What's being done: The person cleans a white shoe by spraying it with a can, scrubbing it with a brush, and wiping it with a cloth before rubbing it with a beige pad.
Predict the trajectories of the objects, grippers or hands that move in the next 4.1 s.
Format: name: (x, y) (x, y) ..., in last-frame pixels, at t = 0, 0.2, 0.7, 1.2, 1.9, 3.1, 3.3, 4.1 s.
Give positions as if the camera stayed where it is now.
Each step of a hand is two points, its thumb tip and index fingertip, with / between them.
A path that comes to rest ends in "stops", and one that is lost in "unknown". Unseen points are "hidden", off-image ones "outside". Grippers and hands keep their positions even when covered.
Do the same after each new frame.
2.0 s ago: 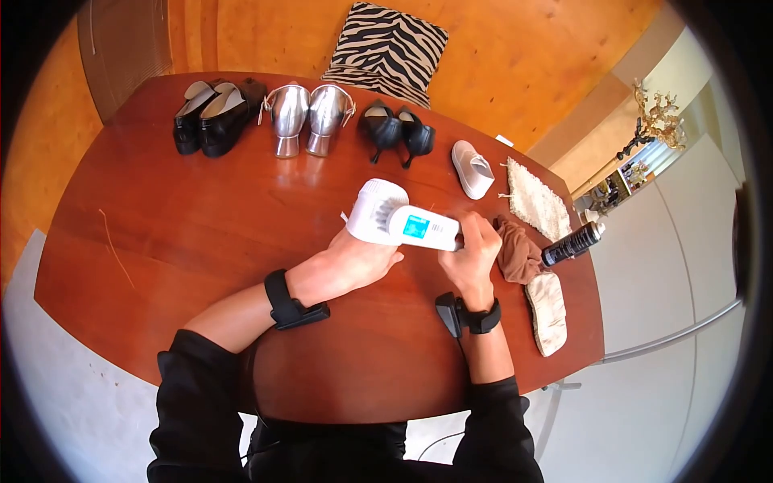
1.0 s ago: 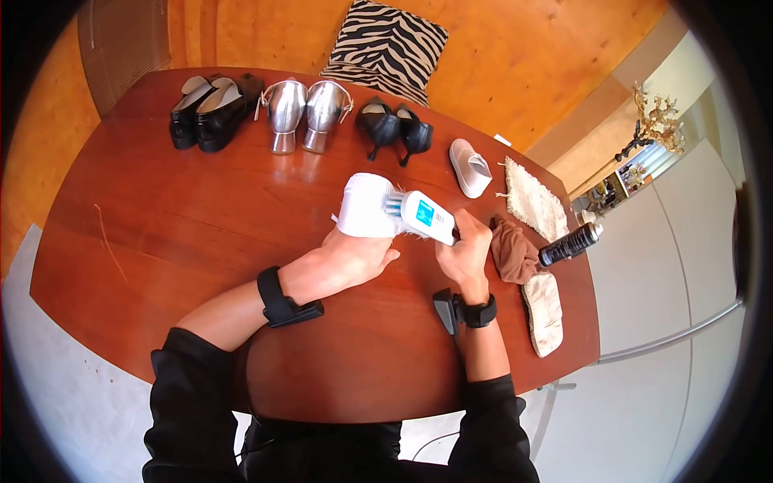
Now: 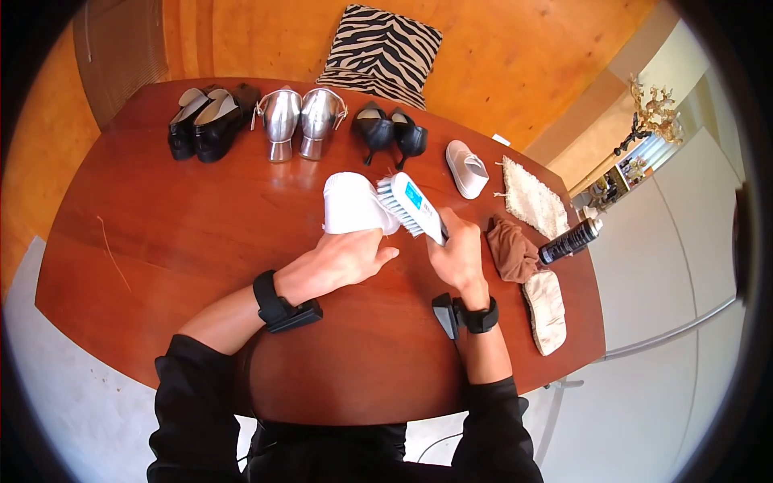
white brush with blue bristles: (426, 219) (419, 224) (407, 225) (415, 221) (421, 218) (409, 223) (420, 221) (406, 223)
left hand: (393, 255)/(373, 239) (396, 256)/(378, 235) (410, 260)/(378, 247) (407, 263)/(367, 259) (403, 261)/(369, 253) (400, 259)/(363, 255) stops
right hand: (430, 231)/(431, 219) (423, 234)/(426, 222) (415, 243)/(421, 233) (421, 239)/(430, 230) (429, 236)/(436, 230) (418, 241)/(425, 234) (426, 237)/(433, 232) (417, 243)/(424, 236)

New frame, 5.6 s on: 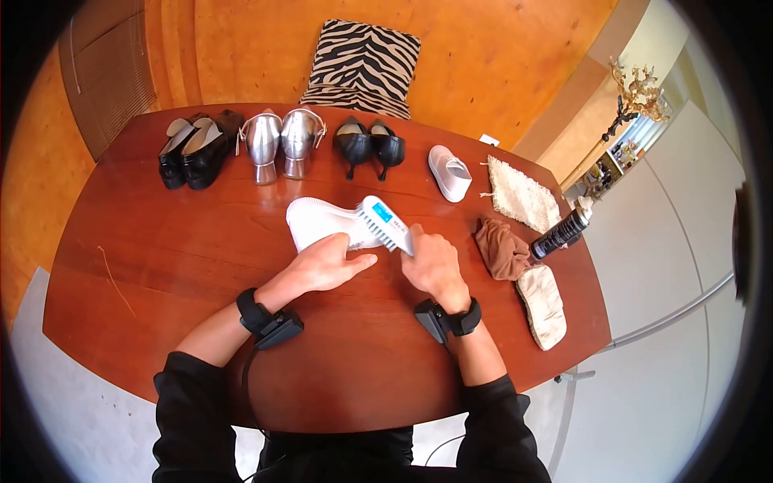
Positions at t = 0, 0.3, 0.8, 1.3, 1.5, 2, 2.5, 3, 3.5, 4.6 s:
white lace-up shoe: (331, 225) (331, 223) (330, 222) (326, 220) (327, 219) (328, 218) (328, 219) (347, 248) (343, 246) (355, 260)
left hand: (373, 260)/(352, 252) (368, 261)/(352, 249) (361, 254)/(335, 255) (358, 249)/(328, 247) (355, 245)/(328, 243) (346, 234)/(342, 226) (345, 235)/(344, 226) (360, 251)/(352, 243) (349, 252)/(329, 242) (368, 276)/(342, 265)

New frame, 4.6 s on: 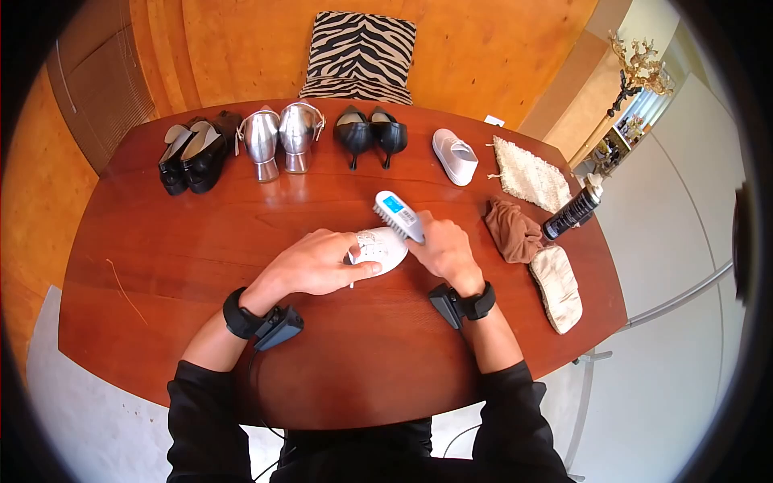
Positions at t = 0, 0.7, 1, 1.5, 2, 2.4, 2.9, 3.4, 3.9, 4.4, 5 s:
white lace-up shoe: (361, 252) (356, 256) (351, 246) (350, 243) (349, 242) (345, 233) (364, 244) (356, 257) (373, 269) (377, 270) (380, 273)
white brush with blue bristles: (412, 226) (396, 234) (411, 224) (410, 226) (405, 226) (406, 224) (414, 219) (409, 225) (440, 226) (495, 244) (477, 232)
left hand: (376, 268)/(349, 258) (370, 280)/(335, 276) (372, 280)/(347, 262) (376, 281)/(345, 270) (372, 280)/(346, 268) (369, 278)/(345, 259) (379, 284)/(362, 267) (374, 293)/(347, 289) (382, 303)/(362, 298) (389, 307)/(357, 296) (388, 306)/(356, 294)
right hand: (409, 243)/(421, 226) (398, 247)/(404, 221) (410, 241)/(415, 213) (406, 240)/(410, 216) (404, 240)/(410, 224) (404, 239)/(411, 224) (411, 232)/(420, 222) (410, 238)/(416, 226) (439, 239)/(449, 228) (491, 247)/(494, 248) (472, 229)/(477, 231)

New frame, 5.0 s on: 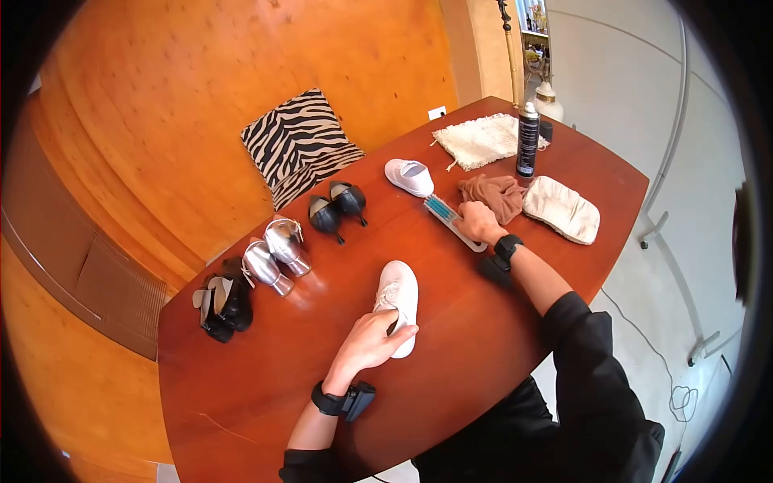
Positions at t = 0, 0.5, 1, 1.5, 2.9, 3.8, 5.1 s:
brown cloth: (494, 197) (488, 196) (484, 183) (376, 293) (390, 289) (388, 296) (405, 270)
right hand: (455, 223)/(462, 220) (481, 194)/(480, 177) (486, 187)/(494, 175) (389, 301)/(369, 266) (397, 301)/(402, 285) (393, 310)/(381, 287) (406, 275)/(408, 261)

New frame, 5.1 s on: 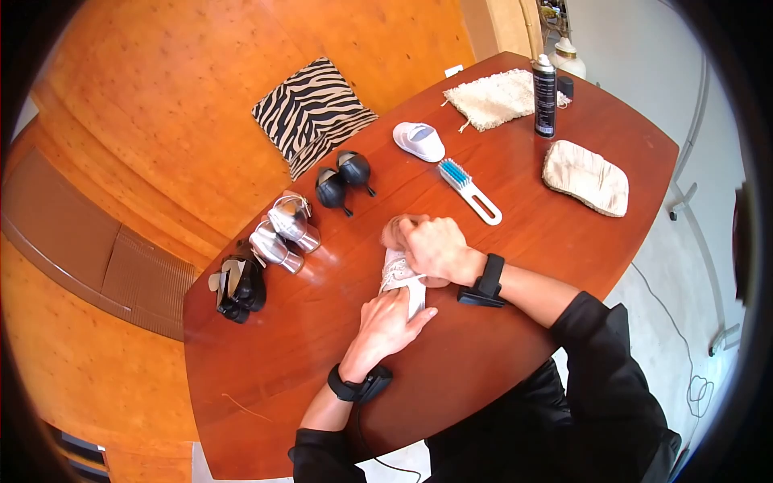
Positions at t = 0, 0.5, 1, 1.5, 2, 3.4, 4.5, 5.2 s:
white lace-up shoe: (402, 281) (393, 299) (383, 301) (383, 292) (380, 295) (392, 309) (389, 309) (386, 296)
brown cloth: (413, 244) (396, 275) (399, 282) (409, 258) (405, 266) (406, 281) (404, 282) (393, 288)
left hand: (433, 311)/(405, 302) (401, 304)/(392, 314) (379, 290)/(398, 318) (395, 297)/(396, 315) (384, 289)/(397, 316) (394, 287)/(393, 317) (393, 286)/(389, 320) (389, 287)/(399, 304)
right hand: (412, 250)/(414, 234) (402, 292)/(390, 266) (401, 295)/(396, 267) (403, 259)/(405, 234) (399, 269)/(397, 242) (518, 374)/(449, 318) (514, 354)/(438, 309) (407, 305)/(373, 279)

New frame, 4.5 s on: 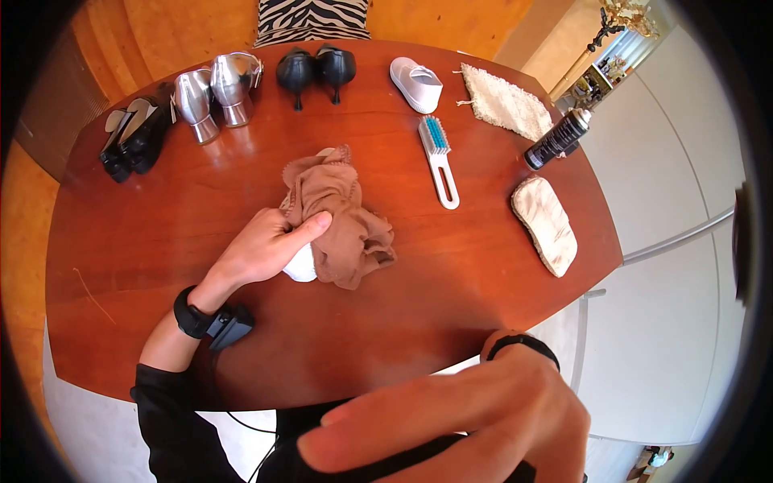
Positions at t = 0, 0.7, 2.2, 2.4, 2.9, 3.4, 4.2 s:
white lace-up shoe: (304, 243) (306, 224) (327, 227) (321, 223) (311, 224) (308, 216) (304, 208)
brown cloth: (338, 219) (325, 220) (355, 238) (364, 225) (362, 262) (374, 221) (360, 262)
left hand: (326, 217)/(295, 254) (322, 216)/(314, 239) (340, 277)/(310, 253) (333, 272)/(298, 253) (316, 223)/(313, 240) (321, 269)/(286, 237) (280, 168)/(289, 188)
right hand: (563, 413)/(495, 323) (330, 248)/(307, 197) (337, 219)/(326, 191) (352, 206)/(346, 181) (332, 238)/(329, 221) (359, 193)/(355, 167) (335, 236)/(325, 208)

